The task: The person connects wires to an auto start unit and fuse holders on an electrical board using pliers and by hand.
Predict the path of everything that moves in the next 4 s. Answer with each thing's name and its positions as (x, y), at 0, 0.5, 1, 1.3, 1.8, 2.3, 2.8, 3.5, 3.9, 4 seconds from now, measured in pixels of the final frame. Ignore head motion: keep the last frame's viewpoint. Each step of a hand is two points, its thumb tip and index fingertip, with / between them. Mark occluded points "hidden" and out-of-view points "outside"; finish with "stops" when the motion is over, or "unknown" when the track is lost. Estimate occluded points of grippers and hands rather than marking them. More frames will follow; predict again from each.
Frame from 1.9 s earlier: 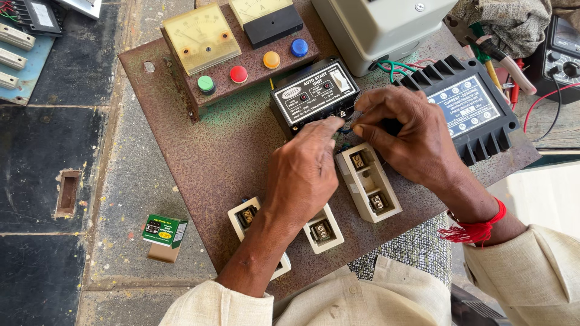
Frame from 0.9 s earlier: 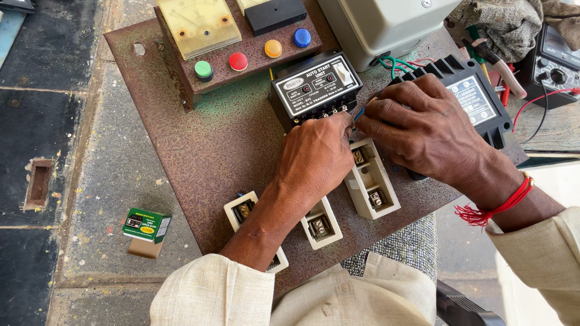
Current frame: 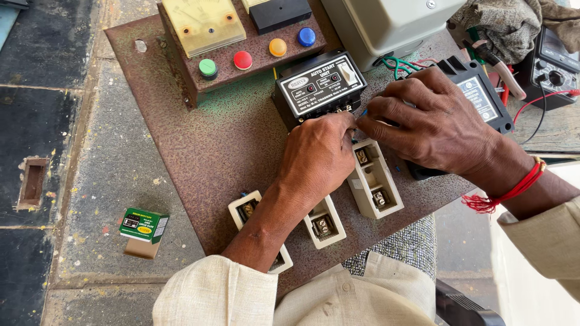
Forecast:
blue wires with twisted copper ends: (362, 115) (362, 116) (357, 125) (363, 115) (361, 120) (372, 106) (371, 114) (367, 121) stops
left hand: (347, 133)/(352, 127) (350, 132)/(354, 127) (351, 132)/(355, 127) (348, 133)/(355, 127) (347, 134)/(352, 131) (359, 132)/(361, 118) (362, 129)/(359, 134) (359, 128)/(362, 122) stops
right hand: (377, 139)/(357, 120) (385, 111)/(381, 113) (361, 139)/(362, 130) (385, 116)/(380, 102) (359, 140)/(372, 137) (389, 115)/(384, 87) (374, 129)/(385, 124) (382, 135)/(372, 113) (387, 117)/(381, 106) (380, 131)/(377, 109)

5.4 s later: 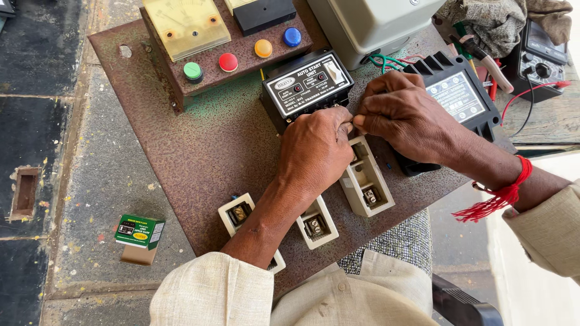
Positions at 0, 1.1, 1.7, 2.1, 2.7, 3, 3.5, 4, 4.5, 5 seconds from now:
blue wires with twisted copper ends: (351, 122) (350, 123) (345, 126) (349, 124) (334, 133) (338, 129) (335, 136) (336, 132) (336, 135) (342, 125)
left hand: (344, 128)/(352, 121) (313, 141)/(318, 127) (323, 145)/(324, 141) (330, 140)/(331, 134) (328, 140)/(326, 137) (329, 138)/(331, 129) stops
right hand: (357, 124)/(358, 121) (390, 104)/(393, 96) (365, 130)/(359, 113) (369, 125)/(366, 104) (345, 145)/(336, 120) (353, 123)/(351, 129) (356, 143)/(338, 125) (341, 118)/(355, 133) (355, 147)/(340, 130) (354, 127)/(351, 109)

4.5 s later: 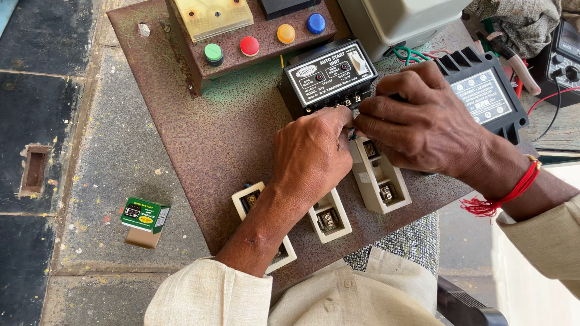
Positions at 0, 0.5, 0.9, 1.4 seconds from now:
blue wires with twisted copper ends: (353, 127) (362, 116) (353, 124) (356, 123)
right hand: (373, 140)/(358, 122) (374, 119)/(372, 100) (356, 137)/(358, 123) (385, 130)/(361, 110)

